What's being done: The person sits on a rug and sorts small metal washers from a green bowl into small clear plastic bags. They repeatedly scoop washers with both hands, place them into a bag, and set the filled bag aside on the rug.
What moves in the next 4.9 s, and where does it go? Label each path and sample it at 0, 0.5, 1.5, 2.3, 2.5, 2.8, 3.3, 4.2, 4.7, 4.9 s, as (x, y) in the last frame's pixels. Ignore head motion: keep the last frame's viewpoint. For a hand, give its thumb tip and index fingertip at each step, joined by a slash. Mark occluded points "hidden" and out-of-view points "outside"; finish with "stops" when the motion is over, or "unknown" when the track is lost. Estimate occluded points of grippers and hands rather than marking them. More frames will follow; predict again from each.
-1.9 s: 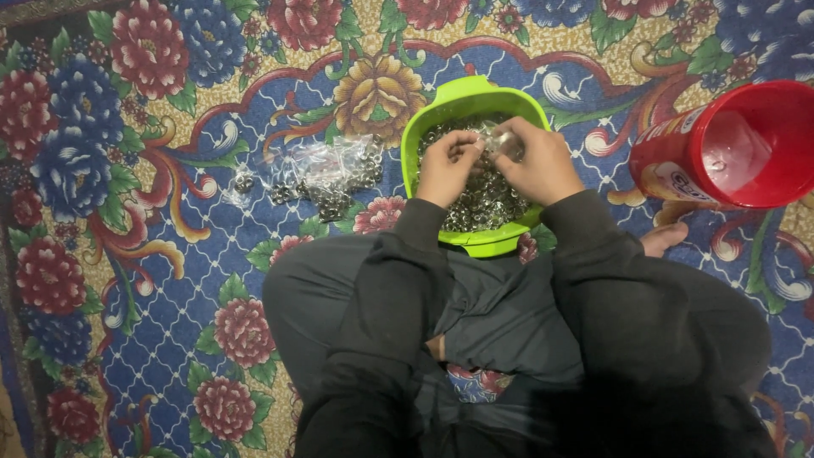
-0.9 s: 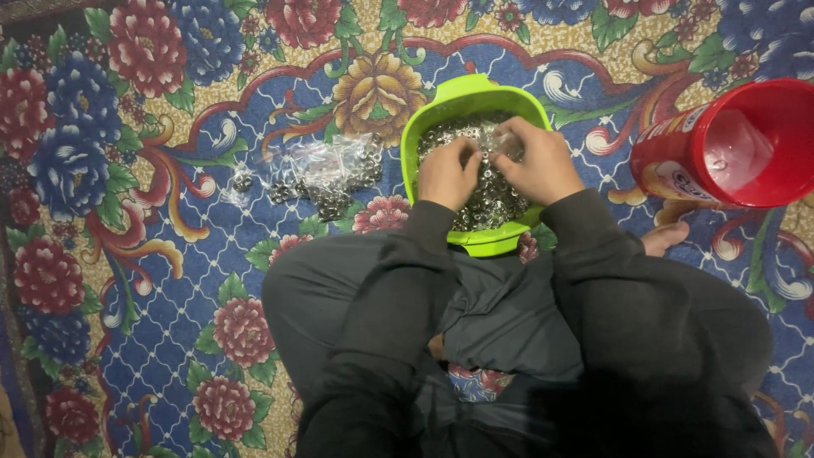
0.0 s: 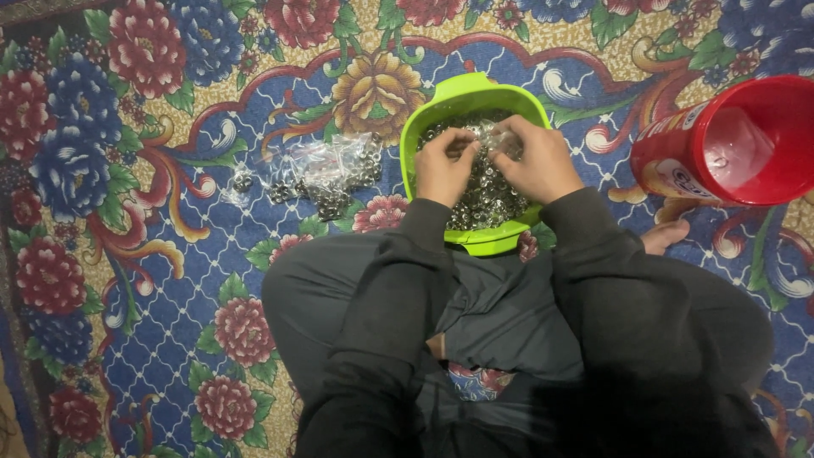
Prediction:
left hand: (474, 145)/(474, 138) (478, 157)/(478, 153) (476, 142)/(477, 139) (478, 149)/(478, 142) (480, 151)/(481, 148) (481, 151)/(482, 148) (482, 154)/(486, 147) (483, 152)/(487, 146) (486, 153)/(484, 153) (486, 149)/(482, 152)

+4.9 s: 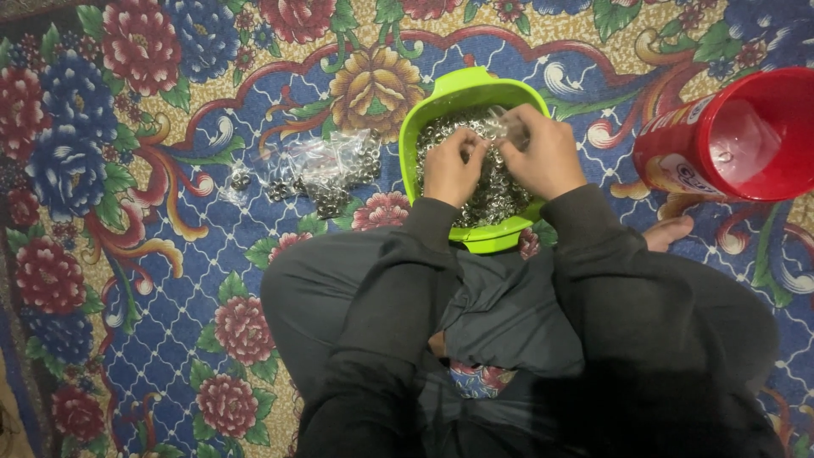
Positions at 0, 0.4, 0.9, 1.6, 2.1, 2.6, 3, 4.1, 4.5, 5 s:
small clear plastic bag of washers: (507, 130) (509, 130) (501, 142) (492, 145) (486, 138) (491, 145) (489, 148) (486, 158) stops
left hand: (486, 144)/(482, 147) (487, 178)/(486, 149) (483, 148)/(484, 136) (512, 167)/(499, 109) (486, 149)/(487, 117) (499, 165)/(502, 119) (508, 164)/(498, 128) (497, 176)/(489, 136) (494, 171)/(488, 137) (492, 172)/(488, 136)
right hand: (497, 144)/(500, 124) (503, 142)/(503, 123) (497, 156)/(502, 139) (494, 123)/(503, 112) (523, 111)/(507, 100) (515, 126)/(505, 109) (506, 132)/(500, 116) (500, 151)/(488, 120) (493, 150)/(486, 120) (504, 147)/(490, 114)

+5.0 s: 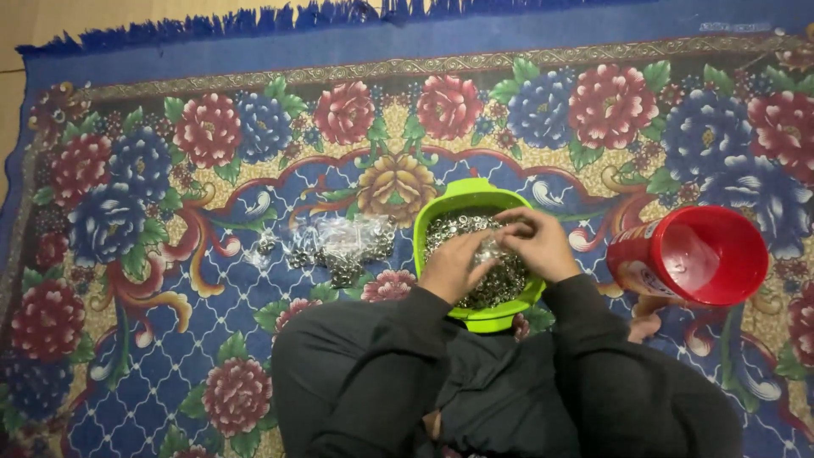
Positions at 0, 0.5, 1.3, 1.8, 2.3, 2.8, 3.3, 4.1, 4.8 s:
small clear plastic bag of washers: (490, 248) (495, 240) (485, 249) (483, 250) (488, 253) (491, 257) (481, 247) (477, 245) (475, 236)
left hand: (493, 262)/(490, 233) (469, 242)/(480, 230) (487, 262)/(489, 240) (493, 260)/(489, 235) (493, 270)/(492, 242) (488, 272)/(496, 244) (488, 257)/(481, 234) (488, 250)/(475, 228) (483, 243)/(468, 226)
right hand: (504, 242)/(494, 216) (527, 231)/(516, 212) (500, 248)/(490, 217) (493, 248)/(486, 219) (490, 263)/(480, 231) (501, 267)/(490, 234) (507, 228)/(508, 214) (491, 247)/(486, 244) (501, 228)/(504, 217)

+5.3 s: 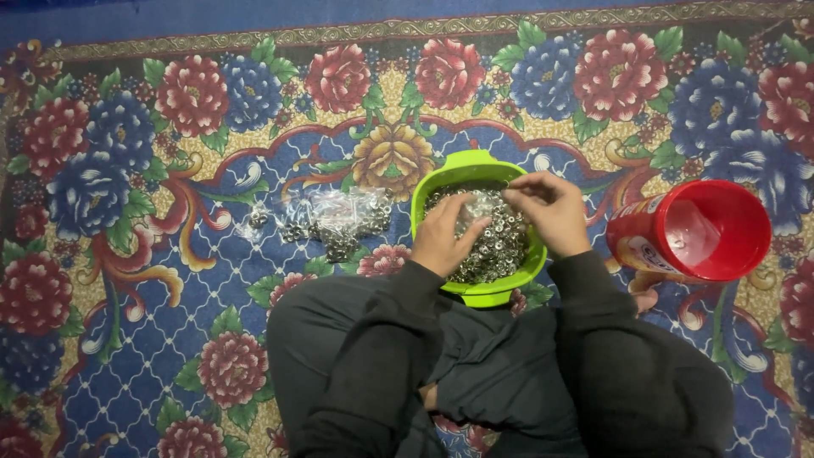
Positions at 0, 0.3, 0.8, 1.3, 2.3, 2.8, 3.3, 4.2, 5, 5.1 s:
right hand: (504, 193)/(512, 183) (489, 215)/(488, 202) (492, 242)/(492, 215) (490, 223)/(482, 211) (489, 221)/(487, 203) (491, 226)/(484, 219) (498, 254)/(498, 226) (495, 204)/(489, 200) (499, 219)/(494, 196) (497, 219)/(490, 197)

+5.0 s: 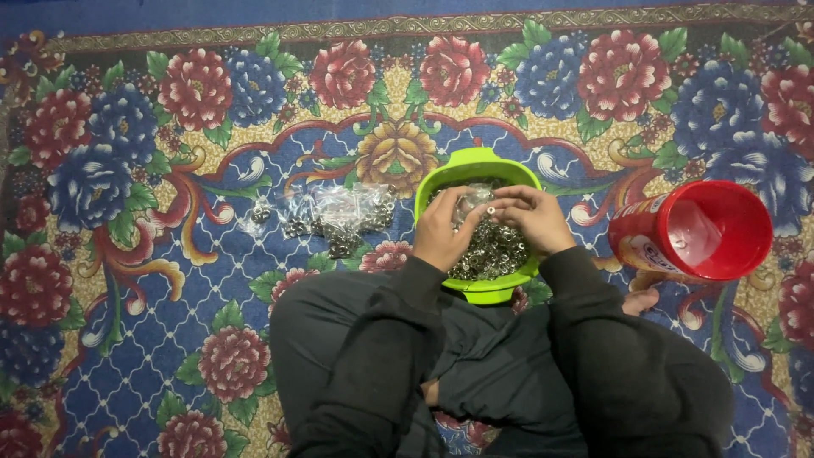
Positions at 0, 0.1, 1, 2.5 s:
right hand: (502, 216)/(497, 193) (501, 216)/(494, 194) (509, 236)/(505, 234) (505, 193)/(515, 180)

